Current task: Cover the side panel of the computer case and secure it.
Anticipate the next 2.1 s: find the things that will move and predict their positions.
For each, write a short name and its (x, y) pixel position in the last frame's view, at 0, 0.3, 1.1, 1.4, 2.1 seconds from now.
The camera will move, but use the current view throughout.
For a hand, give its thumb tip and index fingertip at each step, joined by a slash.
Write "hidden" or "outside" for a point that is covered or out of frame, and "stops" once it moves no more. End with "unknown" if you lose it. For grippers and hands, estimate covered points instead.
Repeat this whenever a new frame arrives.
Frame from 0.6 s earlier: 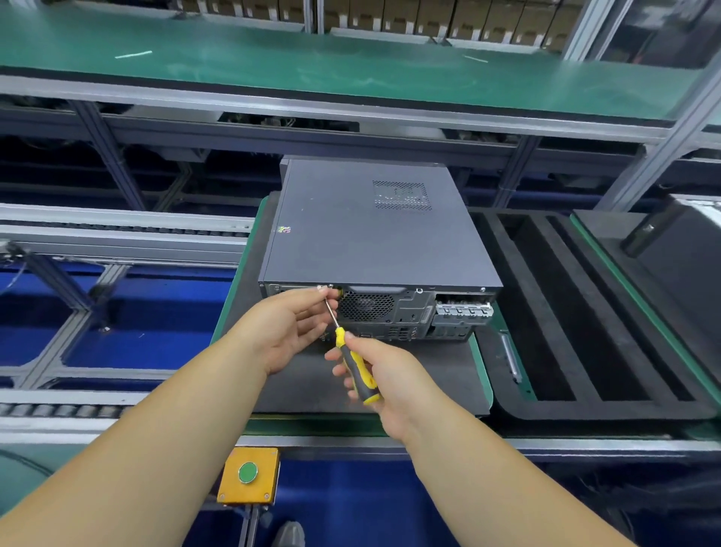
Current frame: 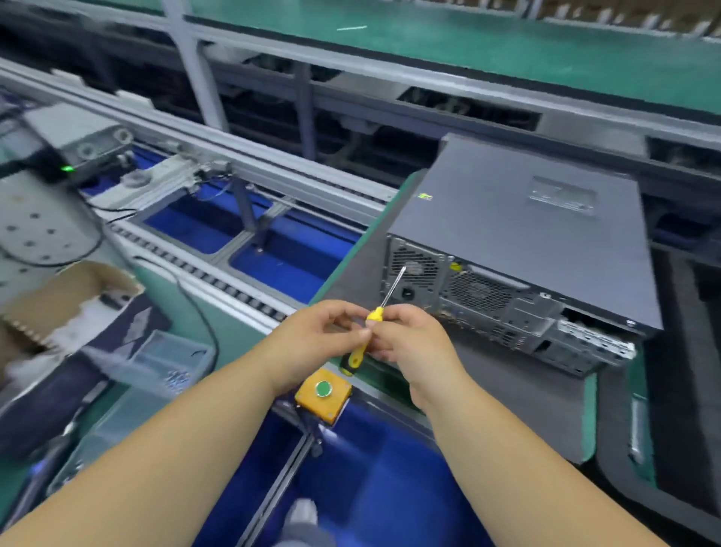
yellow and black screwdriver: (372, 324) (280, 340) (213, 410) (213, 384) (205, 409)
left hand: (369, 335)/(373, 317) (279, 360)/(279, 340) (207, 420)/(205, 414) (215, 410)/(209, 388) (291, 437)/(308, 381)
right hand: (367, 324)/(368, 319) (276, 341)/(284, 332) (253, 386)/(252, 388) (262, 388)/(260, 387) (308, 438)/(323, 383)

